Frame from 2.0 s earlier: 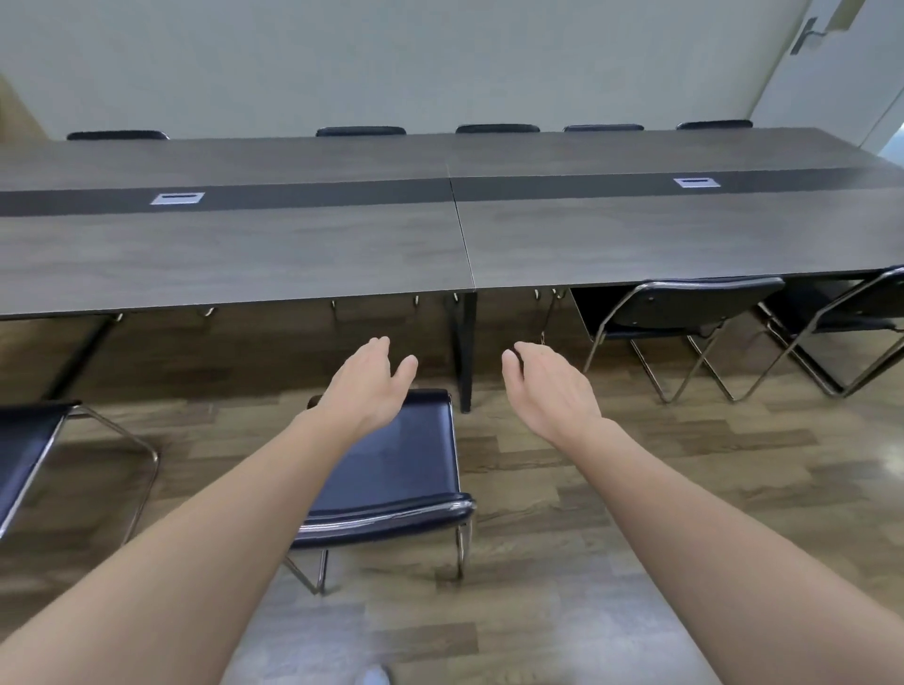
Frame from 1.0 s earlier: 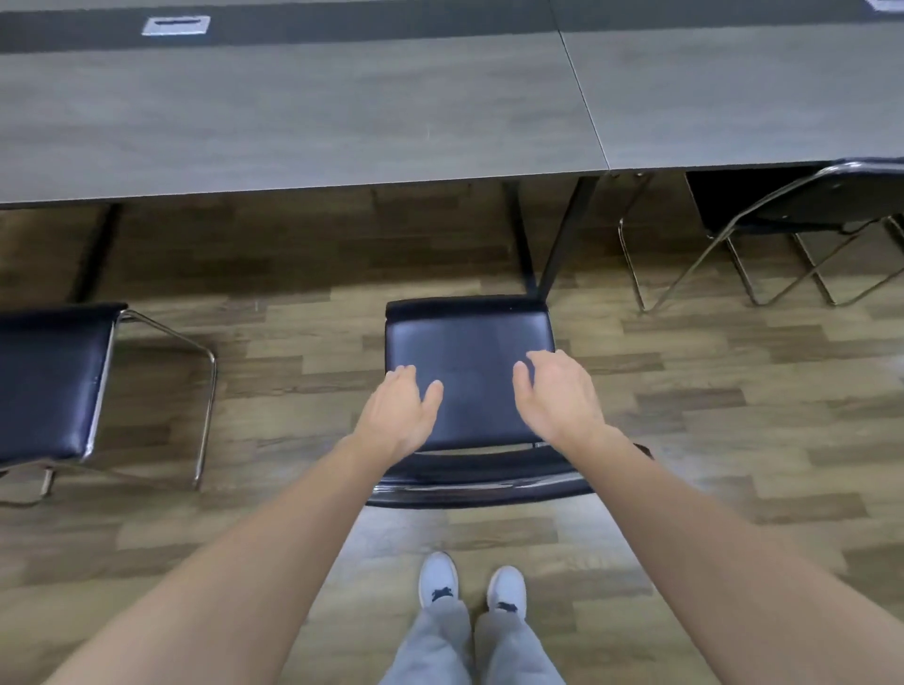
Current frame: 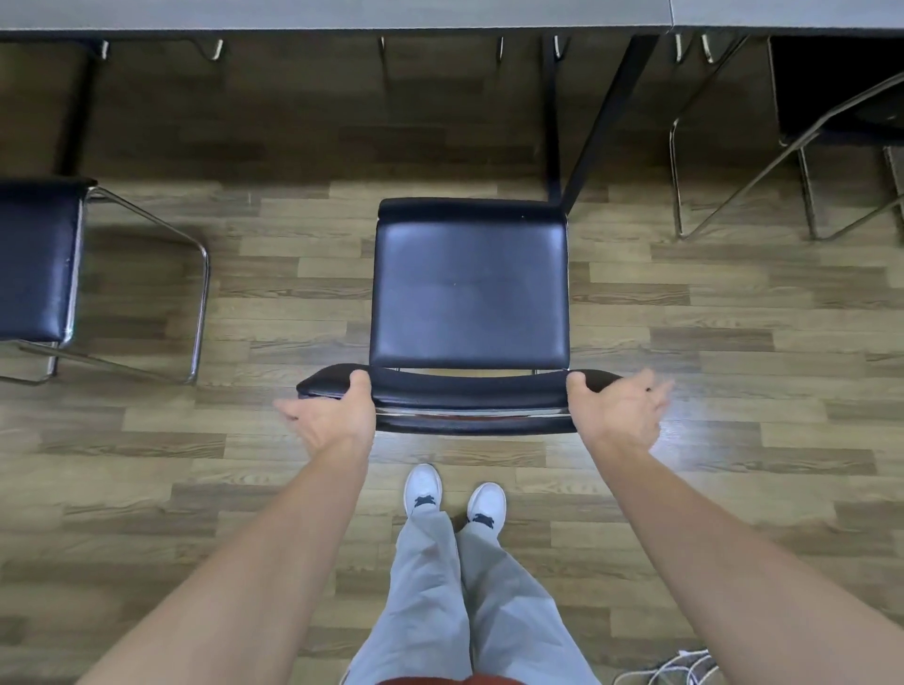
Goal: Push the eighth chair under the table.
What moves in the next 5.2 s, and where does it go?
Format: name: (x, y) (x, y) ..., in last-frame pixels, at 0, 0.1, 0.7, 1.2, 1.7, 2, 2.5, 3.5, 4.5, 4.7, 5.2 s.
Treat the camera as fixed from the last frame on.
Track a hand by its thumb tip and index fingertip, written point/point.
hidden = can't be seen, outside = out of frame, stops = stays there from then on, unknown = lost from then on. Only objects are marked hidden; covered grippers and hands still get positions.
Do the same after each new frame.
black chair with chrome frame: (470, 325) (471, 326) (473, 320) (473, 286) (471, 246) (471, 219) (473, 190) (480, 158) (477, 126) (479, 122) (479, 113)
left hand: (357, 376)/(290, 403) (360, 374)/(326, 409) (361, 365)/(344, 397) (366, 316)/(353, 341) (361, 254)/(343, 282) (365, 217)/(349, 244) (368, 175)/(353, 204) (390, 87)/(369, 130) outside/(365, 77) outside/(370, 73) (391, 7)/(368, 73)
right hand: (578, 377)/(638, 381) (576, 378)/(649, 392) (578, 374)/(629, 386) (587, 327)/(637, 344) (576, 265)/(635, 281) (572, 223)/(623, 243) (569, 183)/(621, 204) (574, 95)/(621, 114) (566, 18)/(615, 59) (570, 18)/(619, 61) (569, 15)/(626, 53)

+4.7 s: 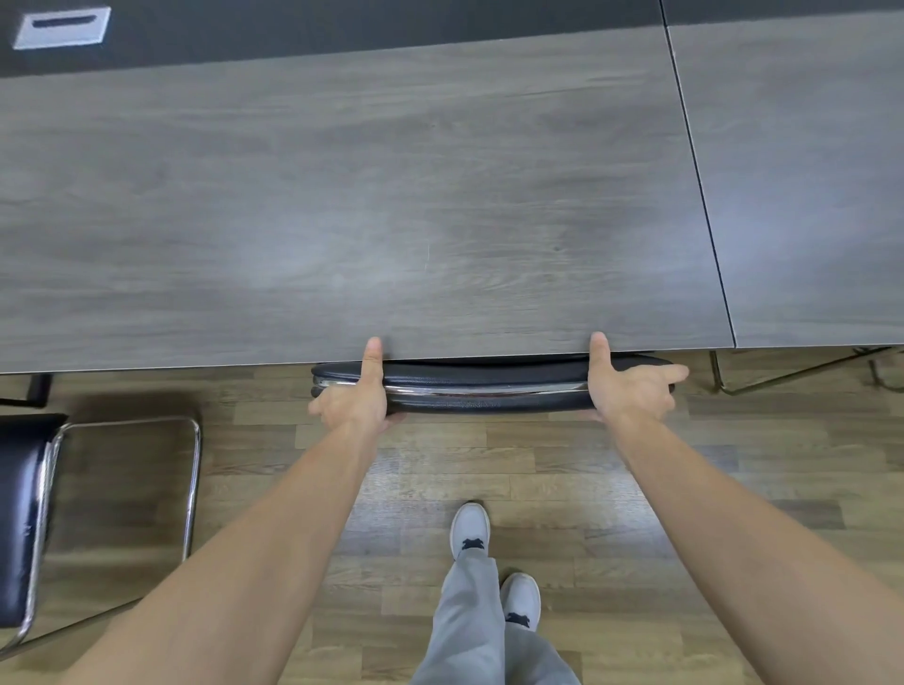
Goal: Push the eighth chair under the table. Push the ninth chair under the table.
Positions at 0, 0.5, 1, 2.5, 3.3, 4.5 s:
black chair with chrome frame: (487, 383) (489, 384) (478, 365) stops
left hand: (376, 334)/(353, 386) (373, 343)/(350, 390) (357, 343)/(315, 351) outside unknown
right hand: (599, 337)/(663, 373) (598, 343)/(674, 374) (588, 344)/(622, 351) unknown

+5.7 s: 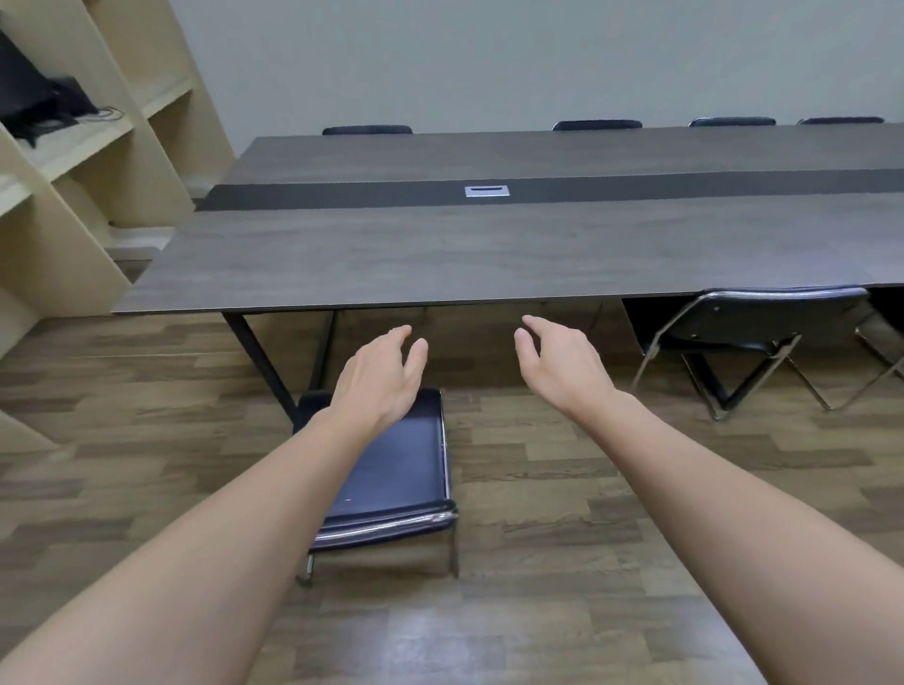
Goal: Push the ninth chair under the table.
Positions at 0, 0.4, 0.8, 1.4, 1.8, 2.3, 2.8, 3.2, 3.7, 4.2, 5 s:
black chair with chrome frame: (384, 473) (384, 473) (384, 473) (384, 473) (384, 473) (373, 490) (374, 488) (374, 487) (372, 484) (373, 468) (374, 421)
left hand: (418, 340)/(404, 325) (411, 347)/(399, 333) (388, 348)/(381, 335) (300, 397)/(304, 388) (289, 456)/(284, 447) (262, 504)/(254, 492) (242, 517)/(172, 534) (249, 511)/(240, 542) (245, 511)/(241, 540) (249, 492)/(243, 512) (265, 418)/(258, 436)
right hand: (527, 331)/(529, 330) (495, 341)/(500, 331) (467, 361)/(474, 363) (375, 399)/(386, 407) (376, 450)/(391, 459) (372, 495)/(394, 499) (398, 504)/(441, 500) (386, 502)/(416, 529) (389, 505)/(405, 519) (387, 483)/(405, 494) (382, 414)/(400, 428)

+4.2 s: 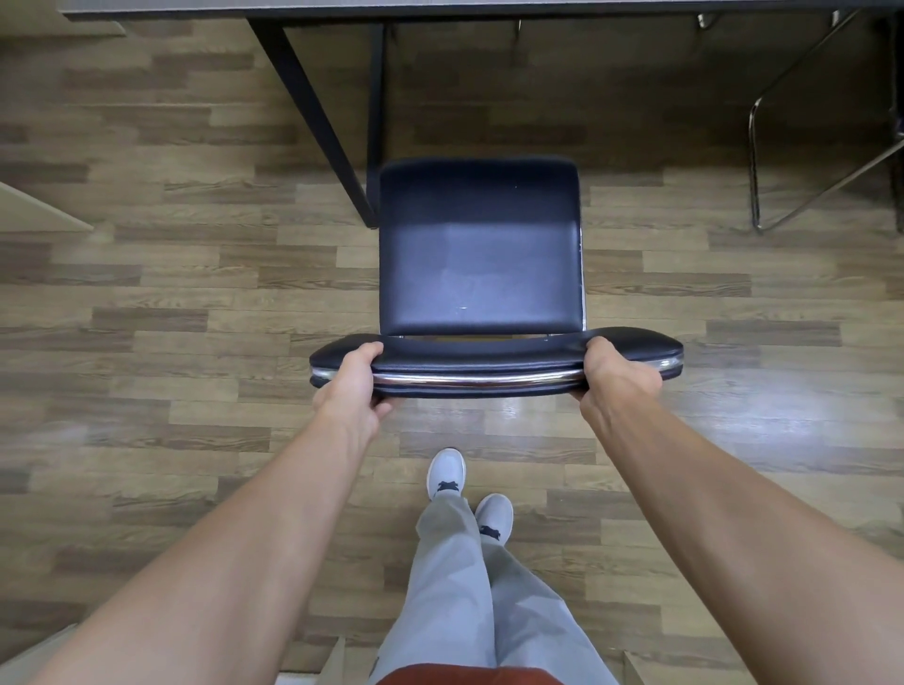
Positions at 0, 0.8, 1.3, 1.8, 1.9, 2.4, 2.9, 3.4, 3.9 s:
black chair with chrome frame: (484, 282) (482, 221) (481, 194) (483, 186) (484, 185) (487, 180) (484, 183) (486, 178) (484, 138)
left hand: (384, 341)/(373, 359) (379, 227)/(366, 251) (375, 174)/(367, 196) (387, 115)/(374, 146) (392, 100)/(379, 133) outside/(385, 69) outside/(367, 48) outside/(383, 47) outside
right hand: (586, 344)/(607, 357) (569, 233)/(588, 254) (562, 180)/(578, 206) (571, 111)/(591, 145) (578, 97)/(598, 132) outside/(613, 85) outside/(603, 59) outside/(590, 70) outside

